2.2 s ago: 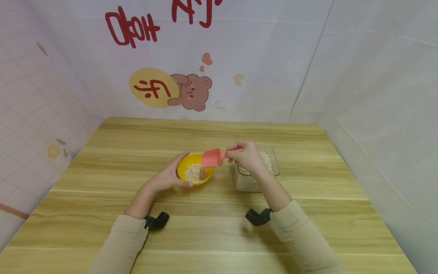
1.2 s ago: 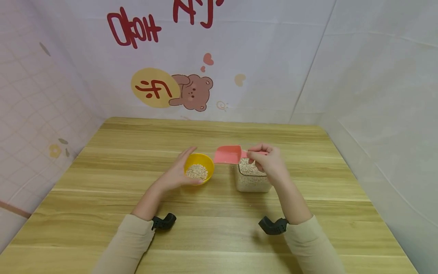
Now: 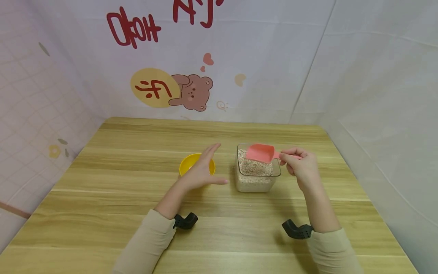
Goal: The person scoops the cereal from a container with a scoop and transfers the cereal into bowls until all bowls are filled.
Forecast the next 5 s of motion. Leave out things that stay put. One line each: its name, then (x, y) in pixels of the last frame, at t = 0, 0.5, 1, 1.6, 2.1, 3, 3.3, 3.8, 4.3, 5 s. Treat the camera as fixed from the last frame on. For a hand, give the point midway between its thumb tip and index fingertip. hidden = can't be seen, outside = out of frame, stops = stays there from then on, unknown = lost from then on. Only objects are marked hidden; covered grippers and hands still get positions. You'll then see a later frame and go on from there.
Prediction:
pink plastic scoop: (266, 154) (272, 156) (269, 157) (263, 158) (260, 158) (256, 158) (256, 157) (259, 157) stops
left hand: (225, 161) (237, 162) (244, 161) stops
right hand: (281, 155) (287, 156) (281, 157) (273, 158) (268, 159) (266, 157) (268, 157) (271, 157) (275, 158) (276, 157)

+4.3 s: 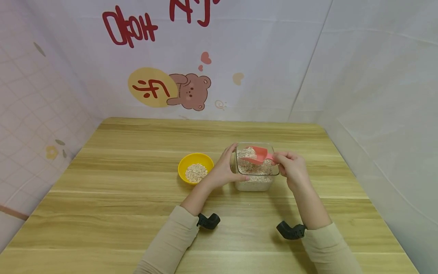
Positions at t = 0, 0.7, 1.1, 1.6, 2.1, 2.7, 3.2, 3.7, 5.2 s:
pink plastic scoop: (259, 155) (259, 154) (259, 153) (247, 153) (236, 153) (224, 154) (219, 155) stops
left hand: (245, 159) (242, 158) (236, 158) (221, 159) (205, 161) (193, 165) (191, 167) unknown
right hand: (274, 157) (274, 156) (274, 155) (263, 155) (251, 154) (239, 152) (232, 151) (225, 151) (226, 152)

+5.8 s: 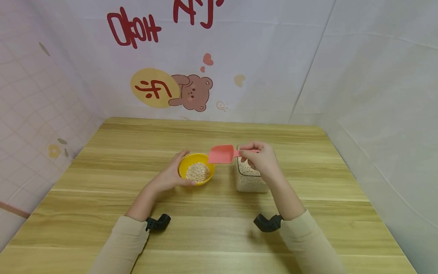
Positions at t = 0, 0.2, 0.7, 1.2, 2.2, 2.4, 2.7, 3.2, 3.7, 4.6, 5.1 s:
pink plastic scoop: (227, 154) (231, 153) (242, 150) (256, 151) (267, 157) (269, 157) (270, 157) (271, 157) (269, 159) (261, 162) (256, 161)
left hand: (193, 166) (193, 163) (202, 161) (215, 161) (239, 163) (242, 162) (243, 161) (246, 160) unknown
right hand: (240, 151) (246, 152) (259, 151) (272, 152) (280, 156) (282, 155) (283, 156) (282, 156) (280, 157) (270, 160) (263, 159)

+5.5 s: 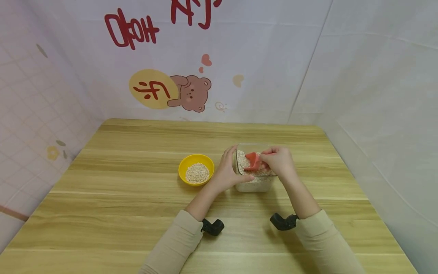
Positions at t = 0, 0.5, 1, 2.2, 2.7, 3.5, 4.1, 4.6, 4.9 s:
pink plastic scoop: (255, 161) (253, 160) (254, 158) (256, 156) (258, 157) (258, 153) (249, 153) (238, 154) (232, 154)
right hand: (260, 157) (263, 155) (266, 155) (268, 154) (273, 156) (273, 153) (265, 153) (254, 154) (248, 152)

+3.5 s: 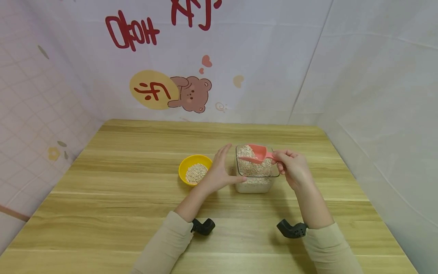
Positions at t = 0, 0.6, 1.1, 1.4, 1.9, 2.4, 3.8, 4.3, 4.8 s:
pink plastic scoop: (258, 154) (249, 154) (238, 155) (232, 155) (222, 157) (217, 157) (216, 160) (216, 160) (222, 159)
left hand: (240, 160) (226, 162) (211, 163) (203, 165) (193, 168) (191, 171) (190, 172) (191, 171) (192, 168)
right hand: (273, 154) (265, 154) (254, 155) (248, 154) (236, 155) (229, 154) (222, 157) (226, 157) (234, 157)

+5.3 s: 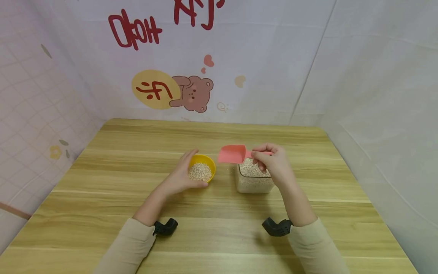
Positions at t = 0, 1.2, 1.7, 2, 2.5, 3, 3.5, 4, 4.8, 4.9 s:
pink plastic scoop: (237, 154) (264, 152) (266, 156) (266, 158) (264, 161) (258, 163) (255, 163) (254, 162) (252, 159) (252, 158)
left hand: (203, 166) (233, 164) unknown
right hand: (253, 153) (278, 152) (281, 154) (280, 156) (276, 159) (268, 161) (263, 160) (261, 158) (263, 153) (263, 153)

